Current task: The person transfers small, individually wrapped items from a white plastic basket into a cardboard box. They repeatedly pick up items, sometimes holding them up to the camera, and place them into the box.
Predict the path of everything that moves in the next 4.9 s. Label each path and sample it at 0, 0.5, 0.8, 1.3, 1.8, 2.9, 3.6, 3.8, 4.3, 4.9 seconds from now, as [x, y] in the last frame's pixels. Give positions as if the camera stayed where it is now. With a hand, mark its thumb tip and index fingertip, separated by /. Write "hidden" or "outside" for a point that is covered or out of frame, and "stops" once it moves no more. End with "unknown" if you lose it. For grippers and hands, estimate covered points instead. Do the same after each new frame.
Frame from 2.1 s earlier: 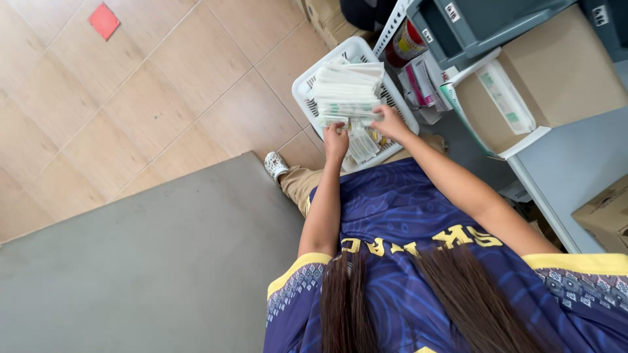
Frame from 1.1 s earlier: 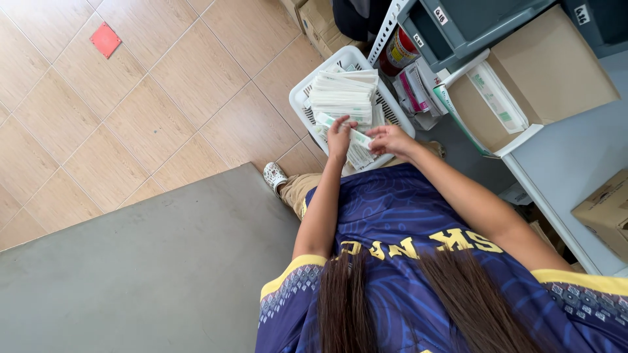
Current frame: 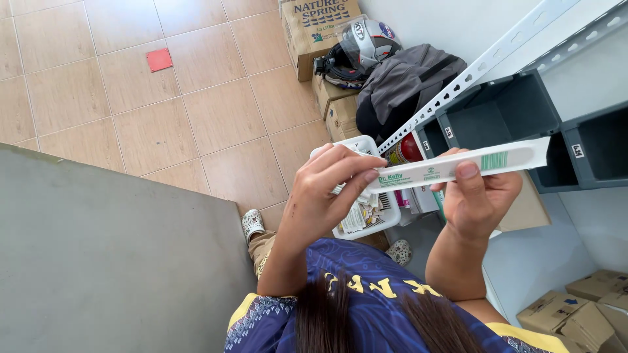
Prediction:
white and green wrapped tongue depressor: [451, 167] [438, 159] [435, 158] [431, 158] [430, 158] [424, 160] [430, 163] [434, 168] [443, 250] [505, 245]
left hand: [371, 173]/[379, 159] [370, 171]/[360, 148] [365, 173]/[354, 150] [353, 168]/[344, 143] [357, 167]/[361, 155] [349, 165]/[346, 165] [355, 173]/[353, 176] [359, 175]/[357, 176] [437, 217]/[446, 209] [496, 239]/[513, 235]
right hand: [470, 166]/[457, 166] [499, 157]/[474, 163] [529, 159]/[490, 174] [533, 166]/[491, 185] [524, 166]/[499, 190] [529, 158]/[510, 148] [533, 164]/[536, 163] [537, 172]/[539, 171] [475, 269]/[480, 249] [507, 267]/[507, 269]

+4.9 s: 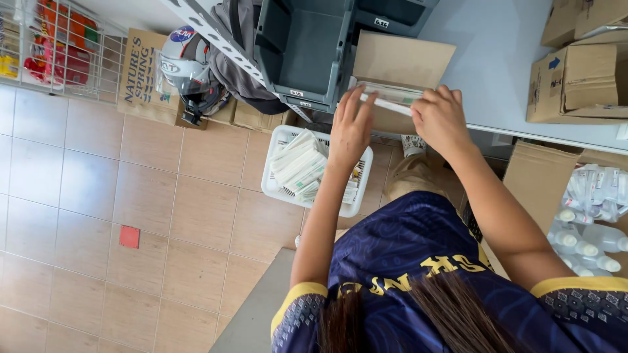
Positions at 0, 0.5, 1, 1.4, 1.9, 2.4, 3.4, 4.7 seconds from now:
white and green wrapped tongue depressor: [388, 104] [382, 92] [397, 91] [397, 91] [397, 91] [397, 91] [397, 91] hidden
white and green wrapped tongue depressor: hidden hidden [306, 177] [305, 173] [317, 170] [330, 170] [341, 155] [391, 98]
white and green wrapped tongue depressor: hidden hidden hidden hidden [308, 176] [312, 194] [305, 216] [305, 216]
left hand: [373, 118]/[377, 101] [374, 136]/[373, 123] [326, 183]/[319, 170] [315, 181]/[313, 173] [310, 171]/[305, 171] [308, 185]/[312, 181] [338, 176]/[351, 155] [382, 143]/[378, 128]
right hand: [410, 114]/[412, 114] [403, 99]/[404, 94] [326, 187]/[328, 185] [341, 186]/[342, 185] [332, 179]/[327, 168] [334, 183]/[333, 183] [367, 203]/[361, 192] [410, 121]/[411, 121]

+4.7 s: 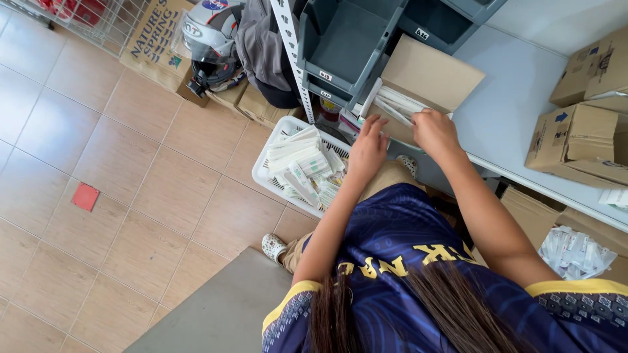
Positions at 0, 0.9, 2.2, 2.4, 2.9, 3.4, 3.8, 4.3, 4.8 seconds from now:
white and green wrapped tongue depressor: [302, 182] [290, 184] [383, 121] [407, 98] [400, 105] [397, 105] [397, 105] [397, 105] hidden
white and green wrapped tongue depressor: hidden hidden hidden hidden hidden [288, 176] [290, 193] [328, 160] [406, 106]
left hand: [386, 135]/[386, 121] [308, 195]/[299, 183] [361, 140]/[364, 132] [390, 132]/[392, 111] [360, 146]/[358, 131] [288, 199]/[274, 185] [270, 186]/[268, 186] [295, 162]/[292, 158] [385, 124]/[385, 120]
right hand: [415, 124]/[415, 125] [315, 195]/[307, 185] [391, 138]/[392, 133] [422, 109]/[423, 107] [398, 116]/[403, 112] [301, 198]/[298, 194] [299, 197]/[292, 184] [337, 174]/[334, 165] [420, 114]/[419, 113]

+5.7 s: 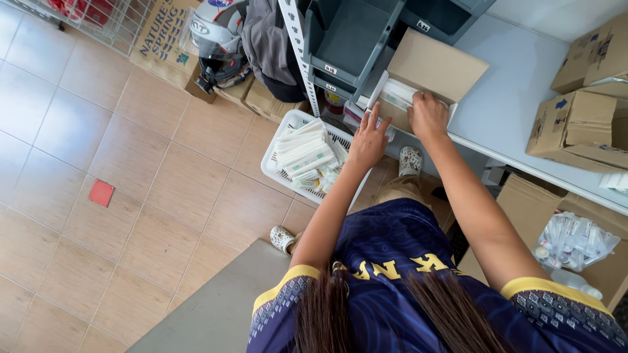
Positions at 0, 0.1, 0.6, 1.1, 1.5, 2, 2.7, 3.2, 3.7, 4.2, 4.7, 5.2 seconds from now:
white and green wrapped tongue depressor: hidden hidden hidden [294, 164] [291, 166] [293, 168] [292, 167] [284, 165] [362, 108] [370, 96] [380, 87] [377, 99]
left hand: [385, 139]/[389, 119] [386, 140]/[390, 120] [347, 140]/[345, 125] [287, 189]/[284, 183] [274, 176]/[264, 169] [281, 178]/[274, 169] [293, 172]/[287, 162] [295, 159]/[288, 161] [354, 106]/[359, 105] [343, 86]/[351, 83] [369, 117]/[371, 109] [329, 134]/[329, 123]
right hand: [410, 111]/[418, 101] [410, 110]/[416, 102] [373, 115]/[387, 123] [314, 174]/[314, 164] [313, 166]/[315, 153] [307, 165]/[307, 163] [311, 165]/[312, 167] [330, 166]/[331, 166] [375, 109]/[374, 103] [376, 106]/[378, 99] [384, 100]/[385, 97] [363, 97]/[371, 101]

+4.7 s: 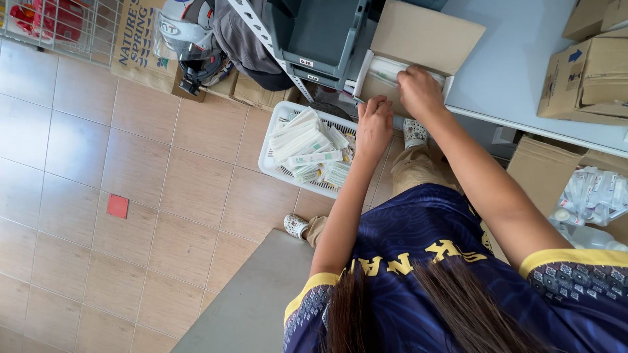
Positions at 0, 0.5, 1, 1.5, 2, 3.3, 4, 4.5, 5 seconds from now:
white and green wrapped tongue depressor: [394, 74] [396, 92] [396, 92] [396, 92] [396, 92] hidden hidden hidden hidden
white and green wrapped tongue depressor: [315, 158] [315, 158] [316, 163] [313, 175] [320, 167] [403, 76] [411, 84] stops
left hand: [387, 113]/[389, 102] [344, 138]/[343, 127] [296, 177]/[289, 169] [287, 177]/[285, 172] [300, 163]/[303, 164] [385, 127]/[376, 116] [282, 188]/[267, 180] [269, 182]/[253, 173] [269, 183]/[256, 173]
right hand: [400, 88]/[401, 84] [381, 95]/[391, 98] [338, 164]/[342, 149] [327, 171]/[325, 168] [326, 180]/[319, 164] [410, 95]/[407, 88] [315, 165]/[314, 159] [299, 165]/[311, 146] [293, 166]/[289, 156]

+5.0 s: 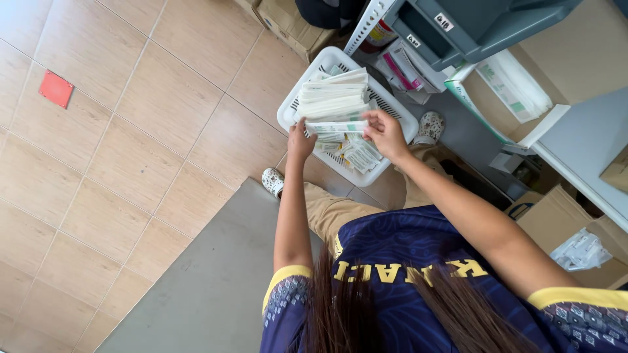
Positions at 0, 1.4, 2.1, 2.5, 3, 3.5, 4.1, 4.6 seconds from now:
white and green wrapped tongue depressor: [337, 126] [509, 87] [506, 92] [506, 92] [506, 92] hidden hidden hidden
white and green wrapped tongue depressor: hidden hidden [344, 125] [341, 125] [362, 142] [540, 93] [512, 70] [528, 90]
left hand: [313, 134]/[302, 116] [493, 128]/[514, 113] [317, 132]/[308, 125] [320, 134]/[309, 124] [335, 128]/[334, 126] [505, 144]/[497, 137] [476, 108]/[477, 94] [419, 111]/[419, 92]
right hand: [364, 128]/[364, 114] [535, 110]/[537, 104] [377, 132]/[378, 116] [370, 133]/[371, 111] [390, 150]/[390, 149] [519, 124]/[513, 116] [499, 92]/[500, 94] [500, 102]/[512, 106]

